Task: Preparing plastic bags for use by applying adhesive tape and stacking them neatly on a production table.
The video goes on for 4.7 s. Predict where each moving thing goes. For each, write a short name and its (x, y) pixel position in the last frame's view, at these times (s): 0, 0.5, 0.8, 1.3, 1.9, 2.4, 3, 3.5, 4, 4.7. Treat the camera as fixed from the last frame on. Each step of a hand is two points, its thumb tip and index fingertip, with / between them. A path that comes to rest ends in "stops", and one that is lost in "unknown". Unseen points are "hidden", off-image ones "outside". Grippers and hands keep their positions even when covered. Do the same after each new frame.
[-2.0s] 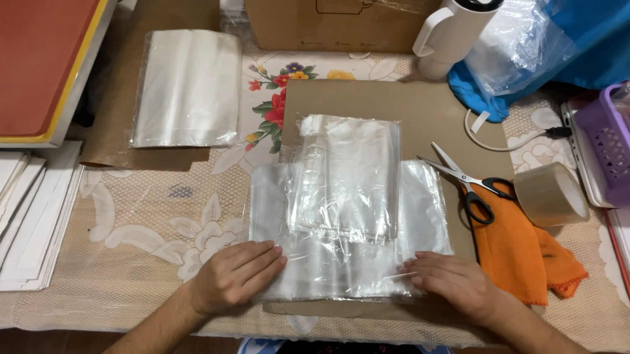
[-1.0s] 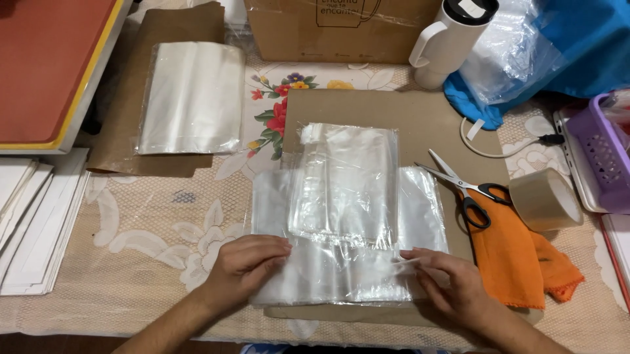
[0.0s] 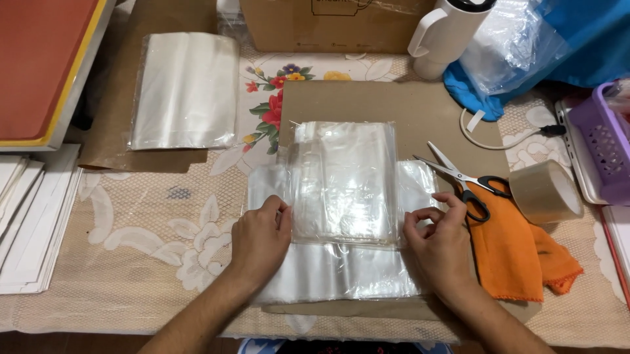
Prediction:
left hand: (288, 210)/(285, 220) (377, 264)/(353, 213) (391, 268)/(356, 206) (392, 273)/(357, 207) (391, 276)/(359, 208) (393, 277)/(360, 210) (393, 277)/(360, 210) (390, 275)/(363, 209) (360, 182)/(357, 145) (358, 187)/(350, 152)
right hand: (407, 220)/(433, 201) (402, 221)/(429, 199) (412, 202)/(437, 178) (344, 192)/(352, 199) (337, 200)/(349, 203) (339, 215)/(348, 199) (339, 195)/(360, 170) (363, 186)/(374, 158) (328, 185)/(351, 138) unknown

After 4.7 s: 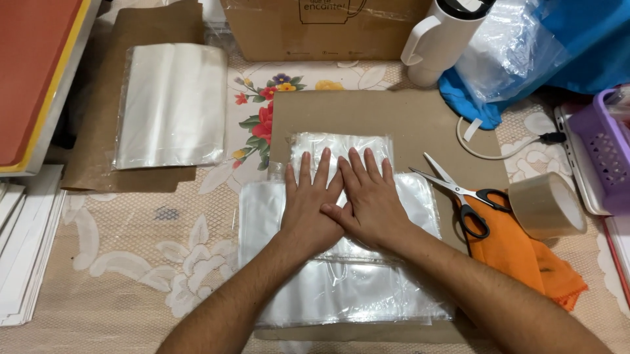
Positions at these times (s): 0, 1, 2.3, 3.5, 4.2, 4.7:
left hand: (353, 202)/(344, 165) (352, 204)/(343, 166) (346, 162)/(336, 139) (328, 253)/(338, 155) (323, 74)/(337, 62) (336, 113)/(340, 99)

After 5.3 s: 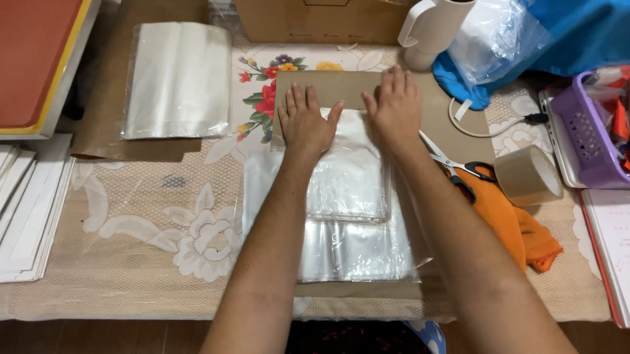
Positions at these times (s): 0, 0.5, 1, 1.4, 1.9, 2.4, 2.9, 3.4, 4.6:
bundle of folded clear plastic bags: (340, 165) (331, 162) (318, 152) (311, 138) (178, 73) (178, 74) (167, 78) stops
bunch of wide clear plastic bags: (340, 232) (340, 232) (340, 232) (340, 232) (340, 232) (340, 232) (340, 232) (343, 220) (339, 219)
left hand: (341, 100)/(309, 88) (288, 123)/(278, 119) (272, 100)/(279, 104) (247, 80)/(267, 94) (155, 75)/(140, 61) (151, 69)/(114, 47) (296, 129)/(277, 89) (358, 198)/(350, 149) (384, 272)/(377, 247)
right hand: (363, 91)/(384, 75) (367, 121)/(380, 124) (355, 119)/(358, 124) (335, 121)/(341, 110) (224, 76)/(233, 80) (213, 80)/(229, 71) (350, 112)/(347, 91) (416, 176)/(408, 148) (419, 257)/(405, 237)

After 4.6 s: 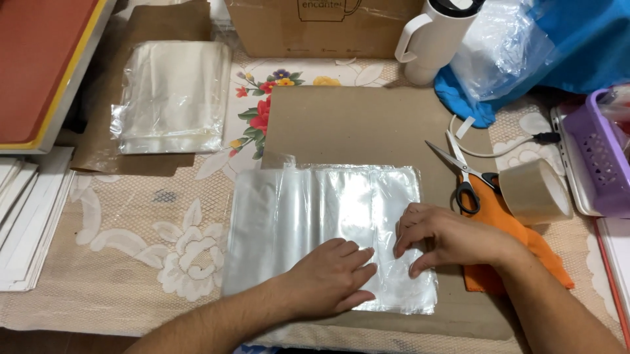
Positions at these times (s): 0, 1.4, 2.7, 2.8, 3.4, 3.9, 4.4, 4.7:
left hand: (373, 296)/(368, 269) (356, 250)/(345, 242) (358, 261)/(367, 250) (359, 263)/(367, 250) (357, 260)/(360, 256) (345, 244)/(359, 207) (362, 266)/(363, 254) (362, 259)/(360, 254)
right hand: (410, 282)/(396, 260) (400, 253)/(397, 224) (415, 283)/(393, 256) (409, 279)/(394, 258) (404, 226)/(402, 216) (402, 273)/(396, 264) (392, 258)/(390, 252) (398, 222)/(394, 210)

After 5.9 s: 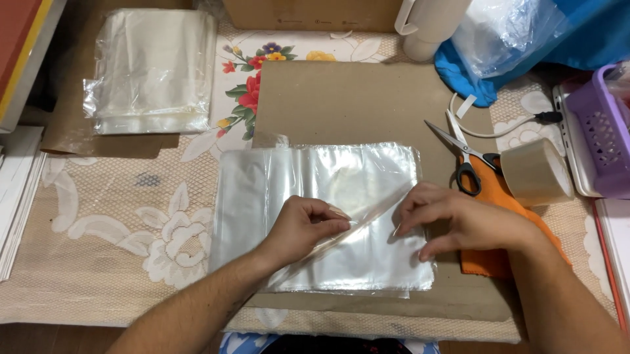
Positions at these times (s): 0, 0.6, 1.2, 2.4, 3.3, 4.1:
left hand: (351, 226)/(350, 222) (366, 249)/(364, 226) (342, 220)/(345, 177) (343, 217)/(344, 194) (355, 235)/(351, 227) (358, 242)/(356, 233)
right hand: (410, 252)/(399, 231) (384, 206)/(385, 206) (405, 263)/(389, 240) (415, 266)/(391, 237) (405, 249)/(400, 226) (395, 207)/(393, 201)

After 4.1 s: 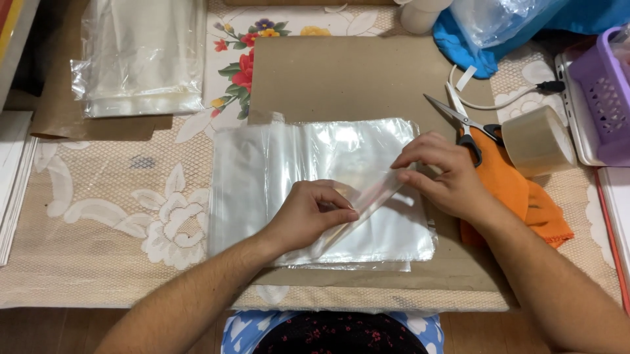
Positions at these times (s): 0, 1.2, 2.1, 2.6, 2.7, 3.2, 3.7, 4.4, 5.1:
bunch of wide clear plastic bags: (322, 191) (322, 187) (324, 187) (324, 185) (325, 180) (327, 159) (325, 120) (316, 60) (316, 58)
left hand: (358, 217)/(356, 209) (361, 219)/(362, 211) (383, 251)/(390, 185) (368, 130)/(382, 87) (369, 130)/(390, 89) (257, 138)/(260, 129) (244, 126)/(242, 108) (237, 59)/(233, 38) (379, 268)/(384, 207)
right hand: (394, 180)/(393, 175) (390, 181)/(387, 182) (395, 159)/(384, 154) (387, 163)/(386, 151) (389, 158)/(388, 149) (399, 132)/(402, 131) (396, 104)/(399, 101) (380, 47)/(388, 45) (410, 239)/(393, 219)

